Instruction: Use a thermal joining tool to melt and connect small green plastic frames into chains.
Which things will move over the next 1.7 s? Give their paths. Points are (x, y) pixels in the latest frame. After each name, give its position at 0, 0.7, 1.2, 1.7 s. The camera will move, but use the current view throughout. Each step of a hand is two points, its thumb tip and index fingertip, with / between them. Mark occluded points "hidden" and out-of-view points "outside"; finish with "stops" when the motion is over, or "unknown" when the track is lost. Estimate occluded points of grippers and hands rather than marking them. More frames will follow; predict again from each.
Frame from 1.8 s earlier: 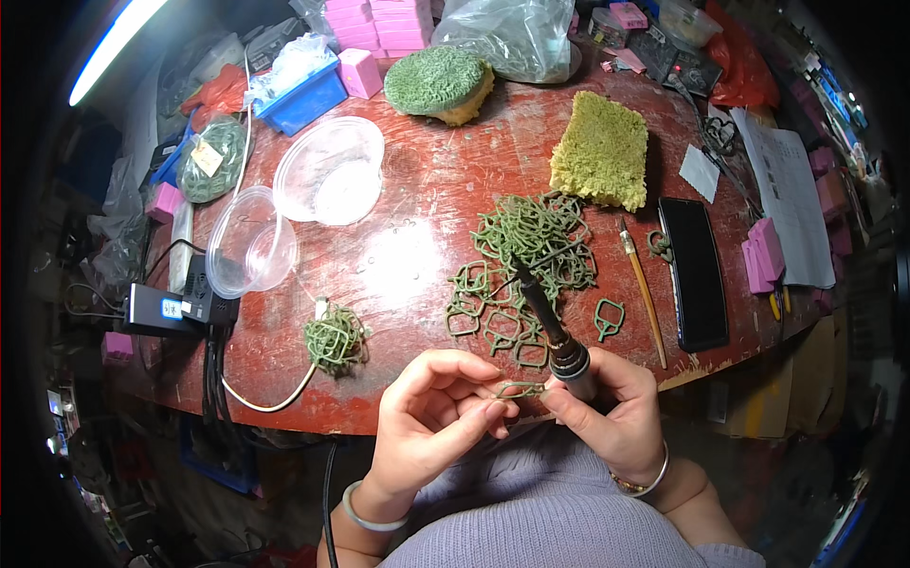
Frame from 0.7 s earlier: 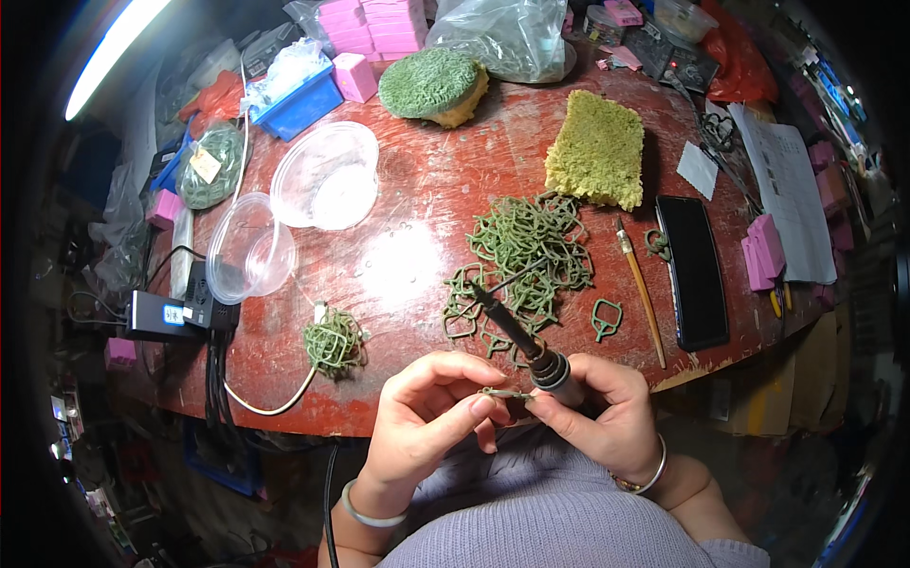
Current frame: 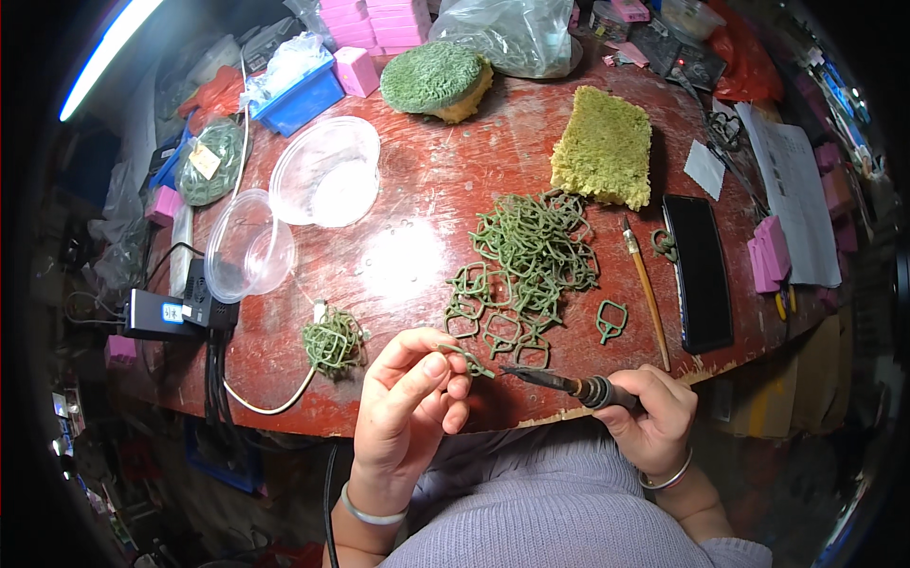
small green plastic frame: (471, 362) (481, 368) (495, 375) hidden
left hand: (434, 357)/(443, 339) (445, 377)/(461, 351) (470, 383)/(479, 363) unknown

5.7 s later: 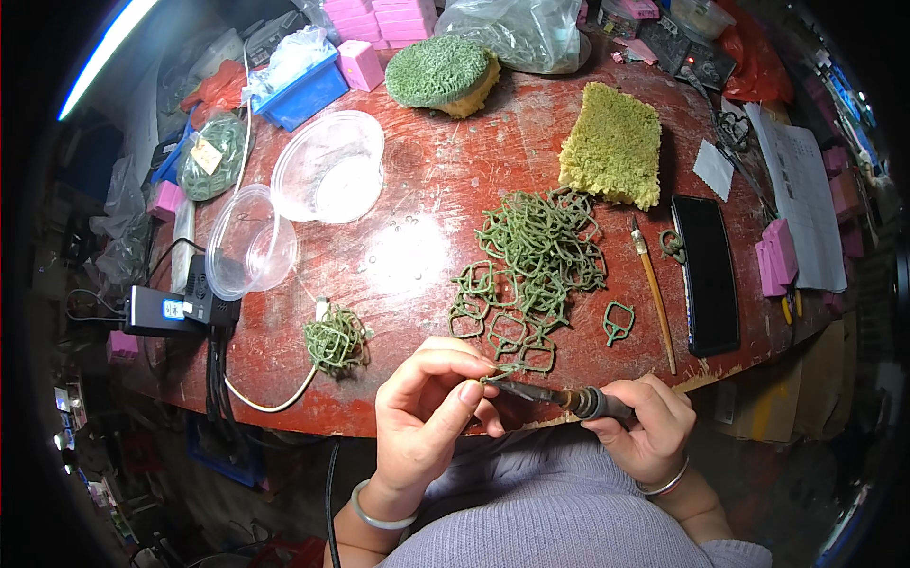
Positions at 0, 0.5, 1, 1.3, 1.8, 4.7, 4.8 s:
soldering iron: hidden (573, 399) (575, 399) (582, 396) (588, 391) (582, 378) (580, 378)
small green plastic frame: hidden hidden (501, 373) (491, 366) (486, 358) (306, 346) (304, 347)

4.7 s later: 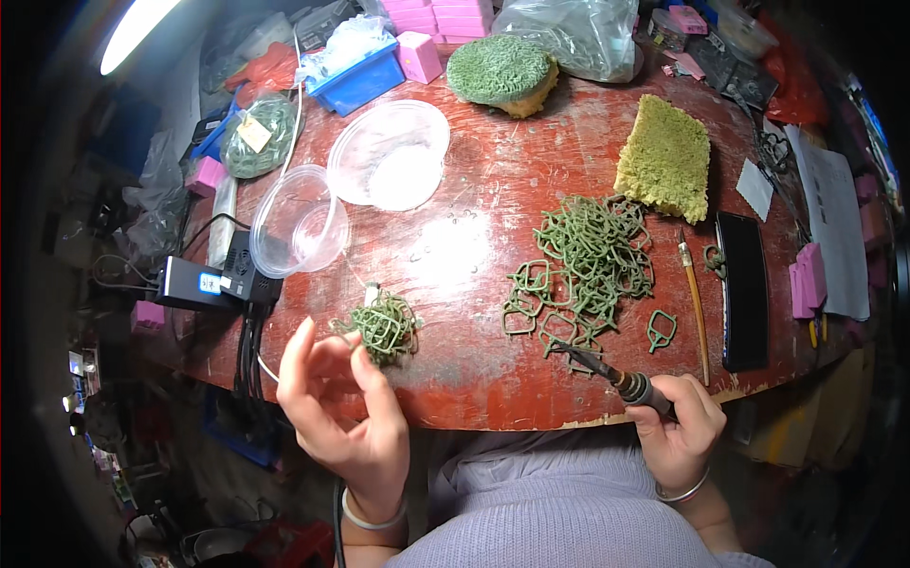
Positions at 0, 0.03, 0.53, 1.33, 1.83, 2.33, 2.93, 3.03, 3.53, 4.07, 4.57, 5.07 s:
soldering iron: (621, 381) (620, 380) (622, 377) (620, 350) (580, 290) (579, 309) (579, 329) (575, 332) (624, 384) (607, 386) (612, 398) (598, 399)
small green plastic frame: (519, 317) (519, 317) (519, 317) (528, 361) (523, 357) (542, 372) (545, 383) (545, 385) (504, 357) (495, 355) (519, 361) (525, 366)
left hand: (369, 360)/(310, 322) (362, 355)/(304, 318) (495, 354)/(500, 338) (505, 375)/(505, 374) (490, 357)/(507, 368) (506, 373)/(527, 362) (506, 383)/(520, 353) (506, 383)/(521, 359) (465, 352)/(478, 343) (448, 346)/(468, 340) (484, 369)/(498, 350) (493, 373)/(505, 357)
right hand: (623, 402)/(649, 384) (623, 402)/(649, 384) (624, 400)/(650, 384) (613, 392)/(629, 375) (572, 365)/(571, 335) (573, 381)/(571, 365) (573, 396)/(576, 377) (571, 398)/(576, 379) (621, 406)/(645, 385) (615, 407)/(640, 391) (613, 418)/(639, 394) (603, 420)/(632, 395)

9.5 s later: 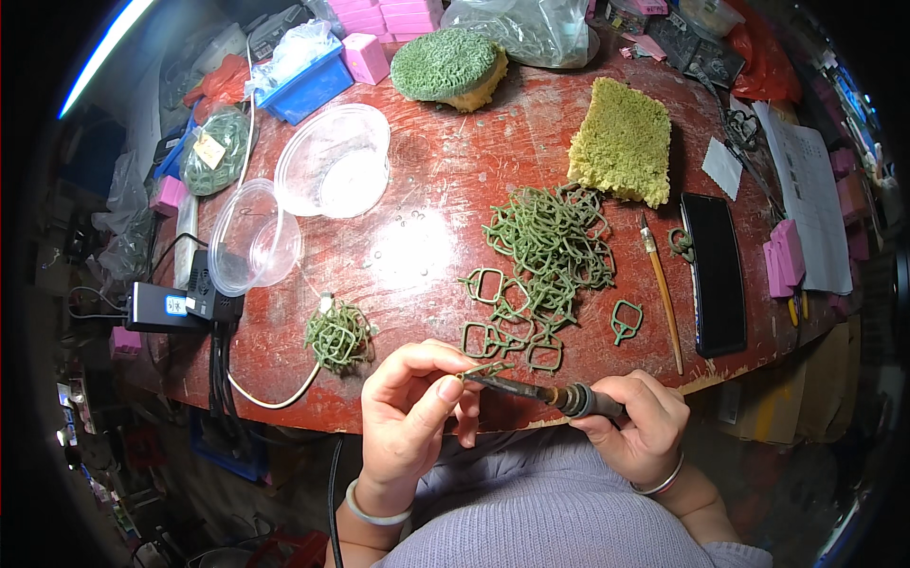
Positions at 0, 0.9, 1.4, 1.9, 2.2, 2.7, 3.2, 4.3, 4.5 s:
soldering iron: (562, 398) (562, 398) (562, 398) (583, 384) (584, 381) (583, 382) (572, 398) (562, 403) (560, 404)
small green plastic frame: (483, 371) (482, 370) (482, 369) (468, 359) (457, 363) (458, 362) (468, 368) stops
right hand: (567, 418)/(598, 392) (569, 420)/(599, 393) (568, 419)/(599, 393) (587, 406)/(618, 385) (593, 403)/(624, 384) (590, 403)/(620, 384) (580, 418)/(611, 394) unknown

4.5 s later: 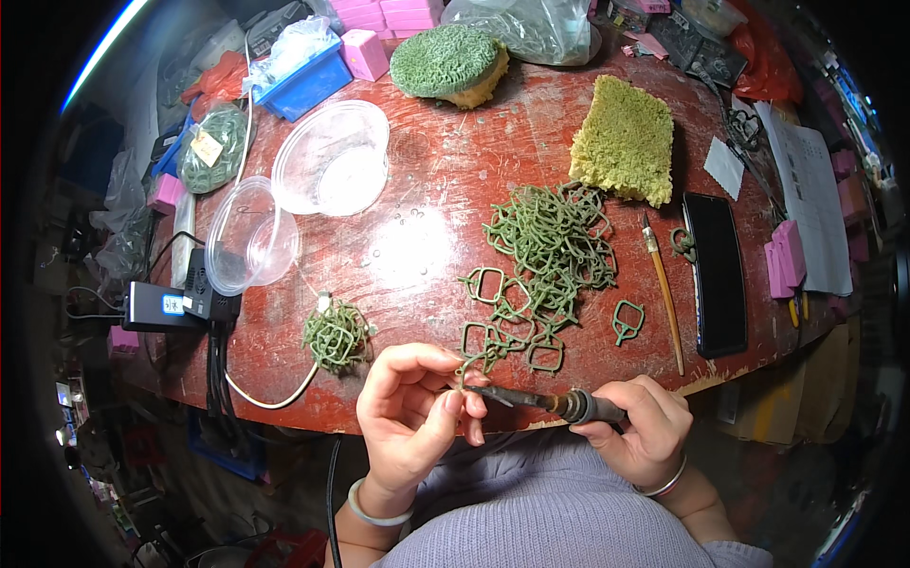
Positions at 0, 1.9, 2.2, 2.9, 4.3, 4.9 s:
left hand: (460, 392)/(444, 357) (482, 401)/(425, 381) stops

